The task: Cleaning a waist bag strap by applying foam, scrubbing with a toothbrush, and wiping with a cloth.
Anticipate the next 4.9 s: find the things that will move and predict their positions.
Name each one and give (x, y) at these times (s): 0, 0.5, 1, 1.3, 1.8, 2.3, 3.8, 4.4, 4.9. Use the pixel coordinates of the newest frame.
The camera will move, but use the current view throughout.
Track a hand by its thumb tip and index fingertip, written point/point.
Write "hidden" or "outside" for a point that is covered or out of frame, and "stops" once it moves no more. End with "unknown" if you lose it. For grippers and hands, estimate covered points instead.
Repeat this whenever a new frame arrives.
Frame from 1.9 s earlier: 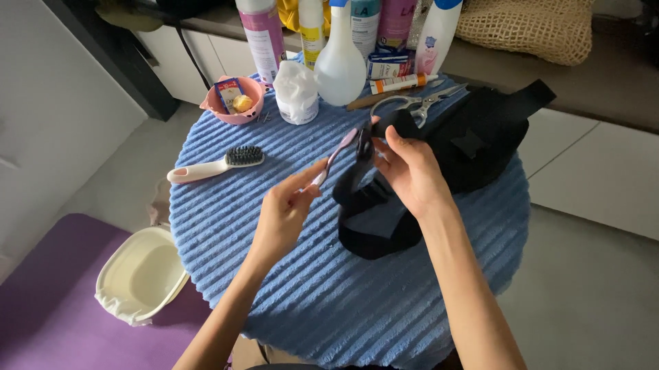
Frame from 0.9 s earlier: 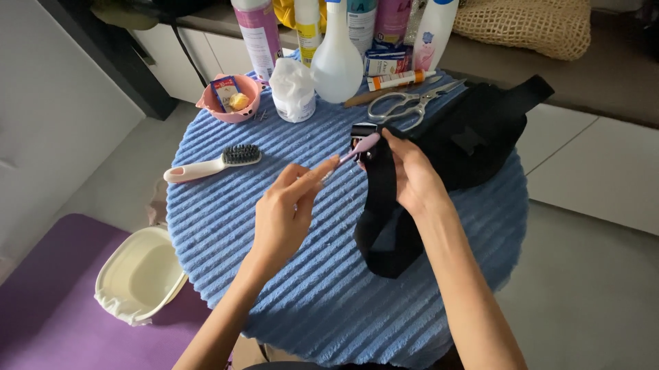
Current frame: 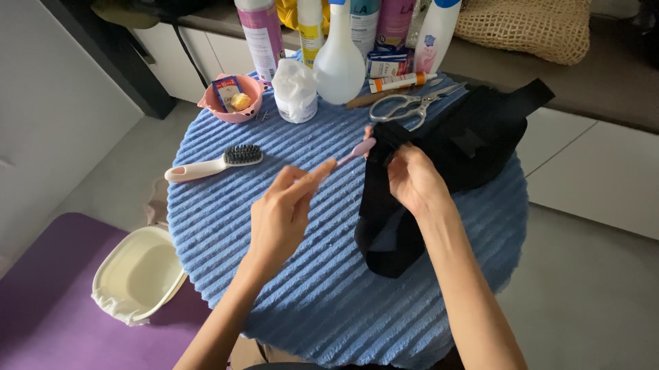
pink toothbrush: (333, 168) (337, 167) (352, 172) (356, 165) (335, 151) (331, 147) (326, 147) (331, 149) (321, 134)
left hand: (307, 186)/(331, 163) (305, 185)/(333, 164) (328, 190)/(349, 162) (328, 179)/(354, 157) (305, 164)/(335, 144) (301, 167)/(332, 145) (303, 168)/(325, 142) (305, 168)/(333, 143) (299, 159)/(318, 130)
right hand: (388, 140)/(383, 129) (388, 141)/(382, 133) (381, 152)/(381, 135) (379, 160)/(379, 140) (376, 146)/(404, 154) (381, 153)/(382, 158) (368, 141)/(356, 166) (379, 141)/(370, 157) (372, 142)/(361, 158)

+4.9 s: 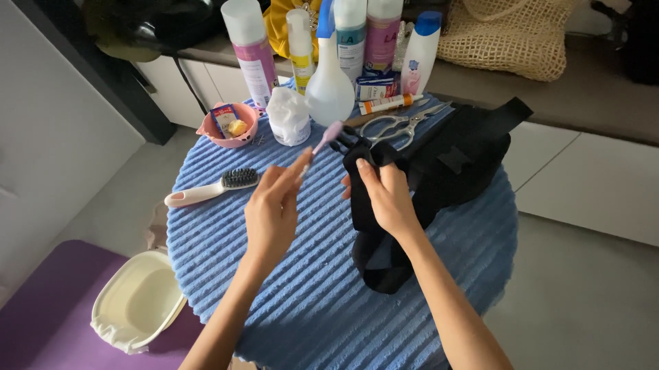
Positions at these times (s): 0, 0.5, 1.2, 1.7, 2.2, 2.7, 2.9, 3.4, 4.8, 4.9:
pink toothbrush: (311, 157) (317, 169) (332, 185) (323, 179) (319, 184) (318, 184) (333, 196) (324, 185) (344, 160) (339, 146)
left hand: (291, 182)/(308, 154) (299, 189)/(314, 163) (310, 202)/(329, 179) (302, 200)/(320, 173) (302, 204)/(320, 178) (298, 205)/(317, 178) (307, 210)/(330, 187) (303, 201)/(323, 177) (355, 184)/(343, 160) (356, 168)/(345, 156)
right hand: (360, 163)/(351, 178) (382, 149)/(369, 139) (377, 159)/(388, 148) (382, 154)/(390, 147) (383, 156)/(393, 149) (381, 160)/(385, 151) (378, 162)/(381, 155) (369, 167)/(371, 160) (366, 158)/(357, 154) (354, 162)/(348, 151)

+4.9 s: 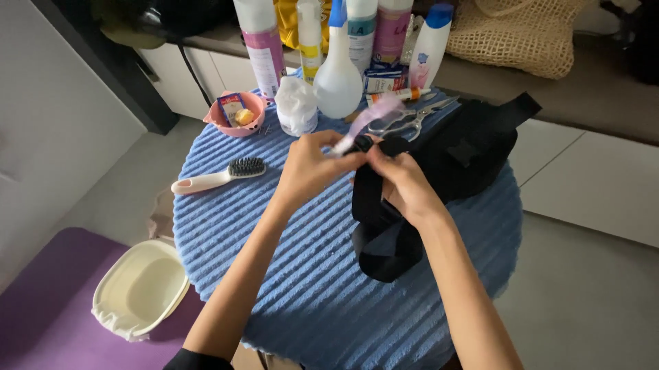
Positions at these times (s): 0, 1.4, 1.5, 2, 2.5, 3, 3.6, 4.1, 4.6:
pink toothbrush: (350, 137) (225, 113) (209, 106) (189, 111) (186, 111) (331, 149) (342, 146) (374, 129) (380, 137)
black waist bag with strap: (450, 161) (444, 163) (445, 163) (445, 164) (447, 163) (448, 162) (445, 159) (467, 146) (466, 151)
left hand: (367, 159)/(355, 147) (269, 104)/(267, 104) (256, 103)/(262, 110) (217, 100)/(233, 125) (214, 99)/(234, 114) (351, 158)/(336, 130) (362, 155)/(344, 127) (359, 149)/(361, 141) (367, 154)/(372, 147)
right hand: (364, 153)/(358, 142) (338, 199)/(335, 164) (323, 212)/(319, 177) (346, 172)/(341, 190) (352, 161)/(345, 170) (360, 163)/(361, 155) (362, 152)/(359, 155) (414, 131)/(408, 138) (420, 146)/(414, 148)

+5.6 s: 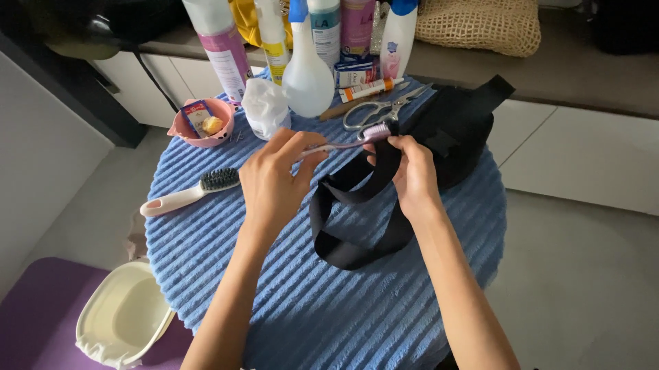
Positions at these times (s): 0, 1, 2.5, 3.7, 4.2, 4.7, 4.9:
pink toothbrush: (332, 147) (190, 166) (191, 172) stops
black waist bag with strap: (441, 151) (422, 152) (430, 156) stops
white wiping cloth: (266, 103) (266, 103) (343, 138) (369, 152) (351, 179) (340, 179) (326, 175)
left hand: (324, 149)/(324, 146) (190, 175)/(190, 159) (346, 176)/(344, 150) (363, 167)/(372, 166) (354, 159)/(355, 151) (345, 148)/(349, 153) (335, 139)/(335, 163)
right hand: (387, 137)/(375, 138) (370, 139)/(359, 142) (363, 172)/(361, 174) (361, 160)/(355, 167) (378, 163)/(369, 146) (373, 156)/(366, 153) (378, 137)/(369, 151)

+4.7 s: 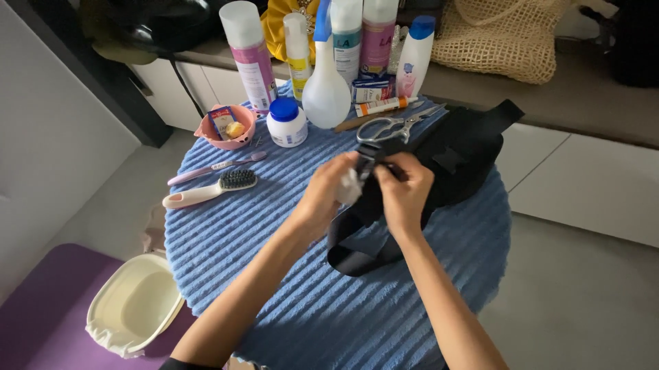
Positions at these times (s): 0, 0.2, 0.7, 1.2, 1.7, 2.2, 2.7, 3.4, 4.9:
white wiping cloth: (349, 185) (337, 180) (334, 191) (349, 145) (348, 153) (347, 162) (330, 149) (350, 149) (344, 152)
left hand: (356, 156)/(360, 162) (347, 147)/(346, 169) (351, 167)/(344, 182) (330, 155)/(339, 138) (344, 166)/(345, 156) (349, 161)/(338, 167) (325, 145)/(327, 145) (348, 160)/(340, 154) (334, 158)/(333, 155)
right hand: (382, 166)/(375, 162) (387, 148)/(379, 160) (362, 162)/(360, 162) (374, 154)/(367, 162) (373, 153)/(363, 164) (374, 160)/(362, 166) (347, 173)/(347, 169) (347, 164)/(353, 169) (350, 167)/(355, 175)

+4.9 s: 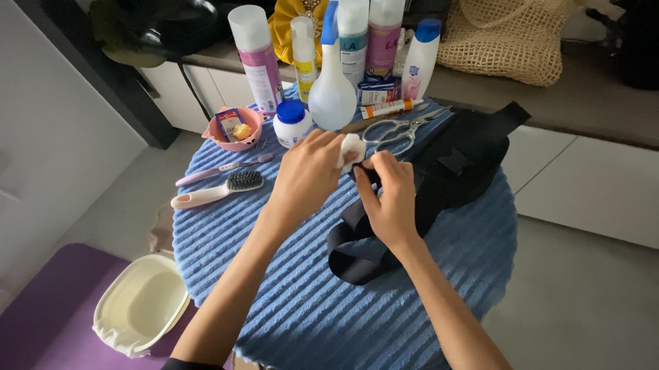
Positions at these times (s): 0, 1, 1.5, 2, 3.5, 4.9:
white wiping cloth: (351, 152) (335, 159) (350, 153) (349, 143) (326, 146) (302, 124)
left hand: (341, 158)/(340, 156) (344, 159)/(339, 160) (359, 156)/(354, 165) (349, 156)/(351, 146) (322, 130)/(307, 145) (292, 91)/(296, 115)
right hand: (357, 167)/(362, 175) (359, 166)/(359, 171) (360, 173)/(359, 181) (373, 159)/(373, 163) (367, 163)/(370, 167) (364, 166)/(367, 172)

